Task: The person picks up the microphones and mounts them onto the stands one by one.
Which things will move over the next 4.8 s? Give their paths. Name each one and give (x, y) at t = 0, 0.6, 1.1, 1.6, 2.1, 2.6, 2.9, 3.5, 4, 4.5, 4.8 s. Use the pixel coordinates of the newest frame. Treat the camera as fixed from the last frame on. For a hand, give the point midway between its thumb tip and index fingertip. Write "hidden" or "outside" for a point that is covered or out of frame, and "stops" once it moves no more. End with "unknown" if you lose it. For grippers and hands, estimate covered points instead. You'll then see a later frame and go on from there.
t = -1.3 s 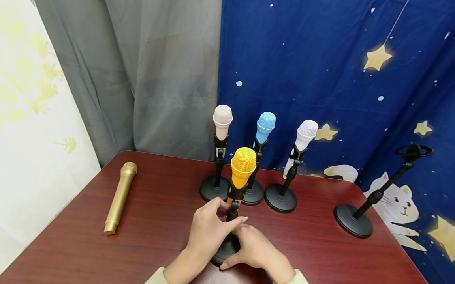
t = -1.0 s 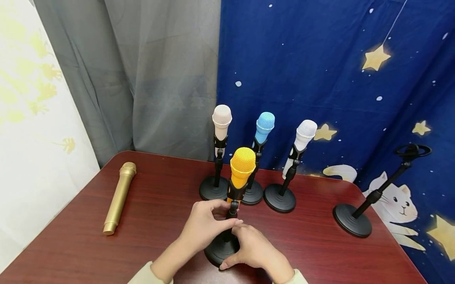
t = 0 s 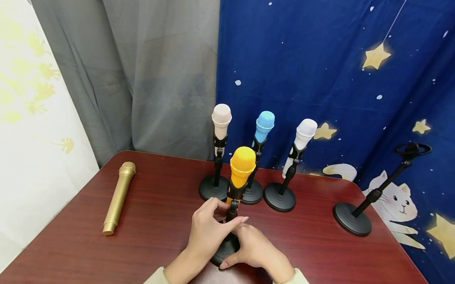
yellow microphone on black stand: (235, 204) (234, 203) (235, 203) (242, 206) (277, 217) (312, 216) (322, 209) (333, 190) (335, 180) (334, 172) (334, 171)
left hand: (235, 215) (233, 216) (222, 236) (224, 255) (254, 261) (283, 261) (293, 253) (305, 233) (307, 219) (307, 210) (306, 210)
right hand: (216, 249) (220, 254) (216, 248) (223, 254) (257, 265) (286, 266) (294, 255) (304, 234) (309, 223) (310, 212) (314, 209)

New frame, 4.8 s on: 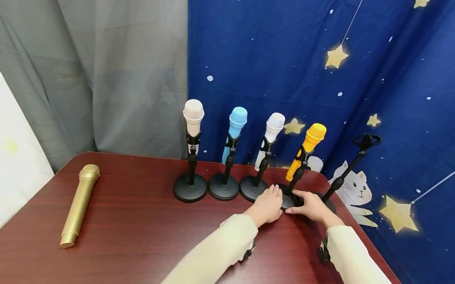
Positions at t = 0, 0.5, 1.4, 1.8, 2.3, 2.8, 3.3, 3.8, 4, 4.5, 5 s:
gold microphone: (80, 205) (80, 205) (80, 206) (80, 205) (79, 205) (88, 197) (109, 189) (130, 188) (140, 189) (172, 175) (204, 161)
black microphone stand: (338, 183) (338, 183) (339, 182) (339, 182) (341, 185) (341, 194) (333, 204) (315, 212) (307, 214) (283, 216) (258, 215)
left hand: (279, 202) (241, 199) (90, 184) (74, 191) (76, 194) (89, 189) (112, 179) (136, 180) (145, 181) (178, 173) (211, 164)
right hand: (286, 200) (331, 189) (342, 171) (331, 172) (330, 182) (329, 192) (319, 201) (301, 208) (292, 210) (268, 214) (241, 215)

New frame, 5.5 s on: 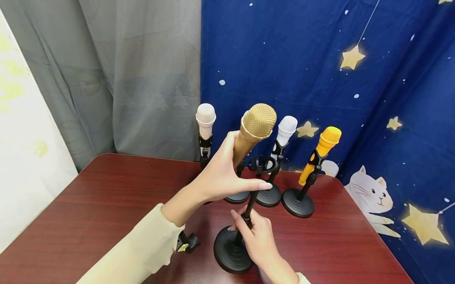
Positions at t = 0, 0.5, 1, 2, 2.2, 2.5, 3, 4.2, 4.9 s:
gold microphone: (244, 146) (252, 144) (248, 162) (245, 155) (247, 156) (247, 157) (247, 157) (247, 157) (242, 186)
black microphone stand: (246, 218) (236, 217) (236, 216) (236, 217) (236, 217) (235, 218) (235, 218) (236, 219) (234, 223)
left hand: (254, 158) (264, 155) (263, 160) (257, 162) (257, 160) (231, 166) (235, 221) (240, 226) (239, 224)
right hand: (228, 217) (217, 217) (217, 216) (216, 217) (216, 221) (218, 241) (218, 252) (222, 260) (219, 258)

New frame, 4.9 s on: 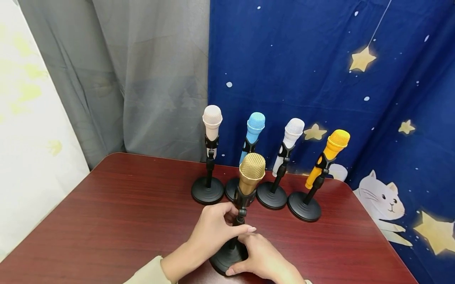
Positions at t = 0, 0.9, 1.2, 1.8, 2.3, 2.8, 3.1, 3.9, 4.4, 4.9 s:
gold microphone: (247, 188) (247, 188) (247, 187) (247, 188) (247, 187) (247, 187) (247, 187) (250, 190) (280, 197) (318, 199)
black microphone stand: (239, 224) (239, 224) (239, 224) (239, 224) (239, 224) (239, 223) (239, 224) (243, 226) (271, 233) (306, 233)
left hand: (243, 225) (243, 221) (243, 223) (245, 222) (245, 221) (246, 223) (236, 233) (228, 259) (252, 264) (284, 267)
right hand: (223, 259) (222, 255) (223, 259) (223, 256) (223, 252) (222, 254) (221, 253) (229, 261) (256, 268) (285, 268)

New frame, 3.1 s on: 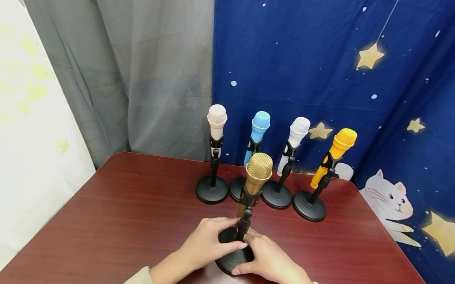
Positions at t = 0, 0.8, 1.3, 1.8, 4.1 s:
gold microphone: (252, 187) (256, 190) (286, 197) (325, 199) hidden
black microphone stand: (245, 223) (249, 225) (276, 233) (312, 233) hidden
left hand: (241, 233) (233, 259) (257, 264) (290, 267) unknown
right hand: (227, 252) (234, 260) (261, 268) (290, 267) unknown

